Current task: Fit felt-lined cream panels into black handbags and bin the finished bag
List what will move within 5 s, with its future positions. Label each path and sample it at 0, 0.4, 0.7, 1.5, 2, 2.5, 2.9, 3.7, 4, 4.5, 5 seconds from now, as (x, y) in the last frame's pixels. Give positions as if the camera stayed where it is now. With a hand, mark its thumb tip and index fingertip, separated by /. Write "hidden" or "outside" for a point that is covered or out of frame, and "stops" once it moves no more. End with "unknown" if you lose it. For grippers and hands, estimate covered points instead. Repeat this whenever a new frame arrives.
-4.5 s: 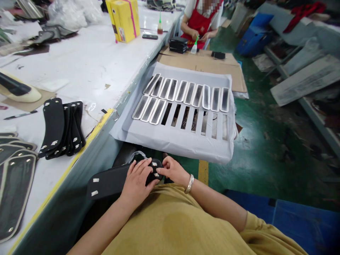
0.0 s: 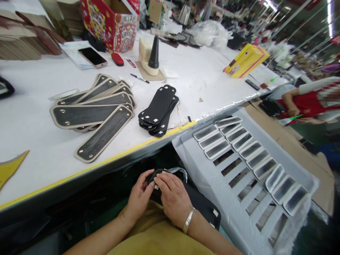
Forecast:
black handbag with studded base: (182, 198) (183, 201) (181, 204) (185, 207) (185, 206) (186, 208) (188, 206) (190, 210) (190, 212) (188, 214) (183, 212)
left hand: (154, 181)/(153, 172) (158, 181)/(156, 172) (158, 180)/(157, 171) (161, 195)/(154, 172) (164, 195)/(156, 175) (170, 222)/(184, 214) (178, 216)/(187, 203) (207, 238)/(216, 224) (211, 247)/(218, 226) (212, 249)/(218, 227) (210, 250)/(219, 230)
right hand: (164, 191)/(154, 179) (166, 189)/(171, 172) (161, 201)/(163, 181) (165, 229)/(163, 205) (192, 237)/(188, 217) (185, 235)/(185, 214) (188, 224)/(187, 204) (218, 248)/(218, 226) outside/(234, 234) outside/(223, 234) (221, 254)/(219, 230)

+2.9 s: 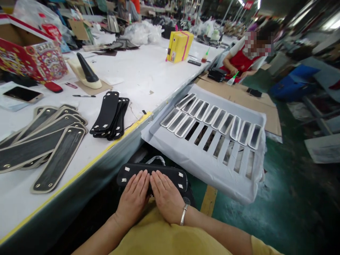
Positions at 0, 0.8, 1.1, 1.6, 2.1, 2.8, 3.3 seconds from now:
black handbag with studded base: (152, 178) (153, 180) (153, 182) (152, 184) stops
left hand: (147, 190)/(150, 176) (175, 194)/(179, 181) (181, 199)/(182, 181) (182, 201)/(182, 182) (181, 201)/(183, 183) (177, 204)/(179, 185) (174, 204)/(178, 188)
right hand: (155, 192)/(150, 178) (183, 196)/(178, 181) (193, 196)/(190, 180) (190, 198)/(184, 185) (188, 200)/(184, 184) (187, 197)/(184, 181) (195, 195)/(193, 182)

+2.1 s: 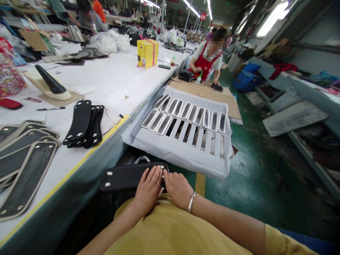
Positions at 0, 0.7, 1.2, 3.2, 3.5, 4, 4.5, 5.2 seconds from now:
black handbag with studded base: (133, 178) (132, 177) (133, 177) (141, 176) (136, 179) (136, 179) (139, 180) (140, 175)
left hand: (163, 185)/(163, 169) (160, 187)/(160, 172) (157, 188)/(159, 174) (102, 175)/(106, 169) (105, 175)/(106, 169) (96, 183)/(103, 176) unknown
right hand: (168, 181)/(164, 169) (167, 179)/(163, 167) (173, 175)/(171, 166) unknown

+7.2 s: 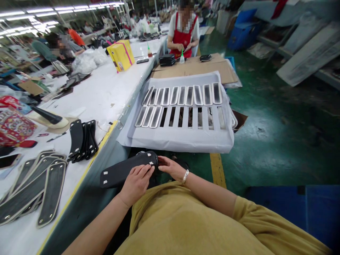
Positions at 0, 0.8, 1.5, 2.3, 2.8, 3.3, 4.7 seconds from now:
left hand: (148, 177)/(154, 168) (150, 173)/(155, 164) (149, 171)/(153, 164) (95, 178)/(100, 174) unknown
right hand: (158, 167)/(156, 157) (156, 166)/(154, 159) (151, 152)/(149, 149) (146, 158)/(146, 152) unknown

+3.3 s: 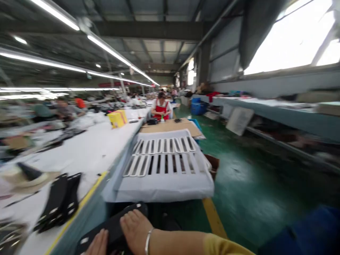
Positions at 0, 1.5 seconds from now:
black handbag with studded base: (114, 230) (109, 225)
left hand: (116, 240)/(117, 222) (107, 232)/(106, 221)
right hand: (119, 241)/(116, 223) (120, 223)/(105, 223)

